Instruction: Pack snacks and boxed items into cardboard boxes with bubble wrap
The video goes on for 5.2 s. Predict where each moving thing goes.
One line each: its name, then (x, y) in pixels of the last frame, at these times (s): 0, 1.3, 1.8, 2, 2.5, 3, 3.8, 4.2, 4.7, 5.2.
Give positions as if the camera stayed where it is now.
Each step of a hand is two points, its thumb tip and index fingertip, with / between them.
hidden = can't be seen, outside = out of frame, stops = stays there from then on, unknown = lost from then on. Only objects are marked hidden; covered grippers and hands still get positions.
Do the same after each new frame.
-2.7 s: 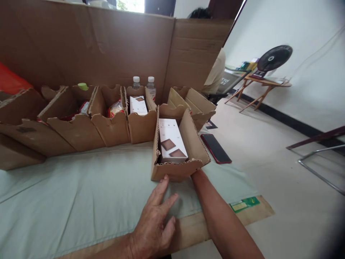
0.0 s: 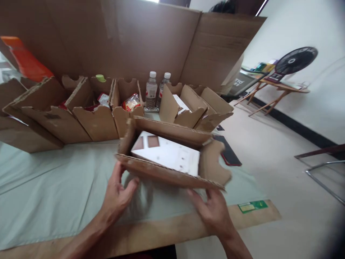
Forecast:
cardboard bin with white carton: (170, 157) (137, 131) stops
bubble wrap strip: outside outside outside outside (94, 189) (107, 209) (76, 195) (80, 176) (73, 178) (80, 178)
left hand: (137, 173)/(133, 156) (64, 193)/(67, 183) outside outside (94, 196)/(99, 195) (81, 179)/(76, 173) (70, 174)/(74, 159) (69, 206)/(73, 184) (67, 218)/(68, 198) (72, 204)/(75, 190)

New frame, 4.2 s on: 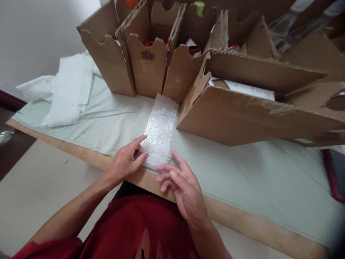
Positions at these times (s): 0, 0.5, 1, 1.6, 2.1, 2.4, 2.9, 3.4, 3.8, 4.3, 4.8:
cardboard bin with white carton: (251, 104) (251, 104) (251, 104) (251, 104) (251, 104) (251, 104) (251, 104) (251, 104) (251, 104) (242, 108) (168, 113)
bubble wrap strip: (160, 133) (156, 132) (158, 134) (156, 138) (155, 147) (153, 159) (211, 180) (330, 106) (314, 113) (289, 125) (257, 140)
left hand: (143, 152)/(145, 137) (144, 162)/(148, 148) (146, 153)/(149, 143) (147, 157)/(151, 147) (146, 148)/(145, 137) (147, 158)/(147, 147) (178, 167)/(173, 158) (184, 152)/(190, 152) (183, 152)/(191, 152) (196, 129)/(187, 105) (148, 139)/(138, 124)
right hand: (170, 168)/(170, 151) (163, 165)/(154, 162) (161, 165)/(157, 159) (162, 164)/(158, 157) (159, 163)/(155, 154) (164, 167)/(161, 158) (202, 184)/(199, 174) outside (296, 101)/(282, 105) (277, 142)/(281, 129) (224, 160)/(234, 134)

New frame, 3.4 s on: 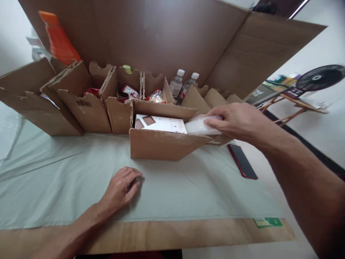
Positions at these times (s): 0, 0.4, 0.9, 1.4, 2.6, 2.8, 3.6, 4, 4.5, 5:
cardboard bin with white carton: (166, 133) (166, 133) (164, 134) (92, 155) (194, 176) (194, 173) (192, 136) (182, 117) (183, 110) (187, 110)
cardboard bin with red snack bag: (156, 90) (156, 90) (156, 90) (156, 90) (156, 90) (156, 90) (156, 90) (156, 90) (156, 90) (156, 104)
bubble wrap strip: (202, 126) (189, 134) (172, 146) (151, 159) (209, 198) (205, 195) (185, 153) hidden hidden hidden
left hand: (137, 179)/(143, 177) (137, 180)/(144, 177) (140, 156)/(130, 136) (89, 183)/(78, 167) (156, 186)/(149, 160) (170, 205)/(163, 171) (169, 169)/(169, 153) (166, 171)/(170, 158) (167, 173)/(173, 165) (169, 177)/(174, 168)
right hand: (208, 118)/(207, 120) (191, 124)/(187, 127) (192, 152)/(193, 141) (157, 181)/(159, 156) (214, 210)/(219, 188) (207, 200)/(205, 189) (195, 165)/(195, 168) (184, 141)/(186, 148) (174, 145)/(172, 137) (161, 120)/(158, 105)

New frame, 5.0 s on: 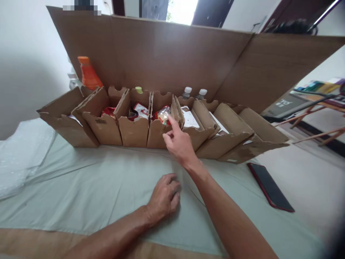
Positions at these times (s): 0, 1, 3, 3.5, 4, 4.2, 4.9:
cardboard bin with red snack bag: (163, 121) (226, 221) (190, 153) stops
bubble wrap strip: (24, 155) (24, 155) (4, 154) (13, 153) (62, 177) (102, 198) (123, 247)
left hand: (175, 197)/(181, 188) (156, 225)/(161, 192) outside outside (75, 189)/(77, 195) (122, 233)/(128, 232) (105, 210)/(108, 206)
right hand: (167, 137)/(165, 123) (240, 253)/(240, 242) unknown

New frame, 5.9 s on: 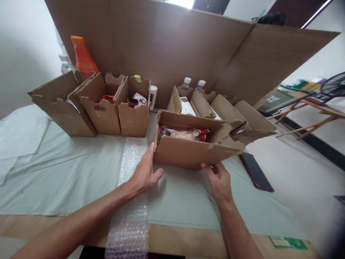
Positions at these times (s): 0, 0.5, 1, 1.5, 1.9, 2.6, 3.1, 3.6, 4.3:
cardboard bin with red snack bag: (193, 142) (208, 144) stops
bubble wrap strip: (131, 198) (130, 196) (136, 194) (145, 185) (145, 183) (147, 174) (146, 180) (145, 185) (144, 186)
left hand: (163, 169)/(159, 142) (129, 152)/(129, 146) (132, 152)/(135, 147) (135, 155)/(140, 148) outside/(139, 228) (130, 205)/(135, 185) (130, 216)/(137, 206) (129, 219)/(138, 208) (130, 199)/(135, 190)
right hand: (204, 161)/(205, 158) (210, 187)/(212, 178) (129, 253)/(131, 222) (155, 233)/(155, 212) (155, 241)/(144, 231) (152, 225)/(149, 214) (153, 219)/(149, 212) (153, 221)/(147, 212) (153, 213)/(150, 202)

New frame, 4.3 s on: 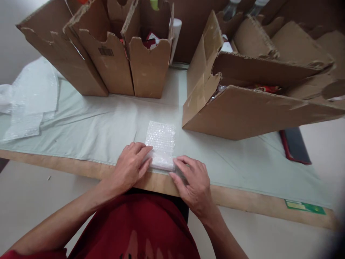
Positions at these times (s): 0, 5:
cardboard bin with red snack bag: (251, 99) (183, 136)
bubble wrap strip: (161, 147) (216, 116)
right hand: (170, 169)/(168, 160) (227, 124)/(221, 112)

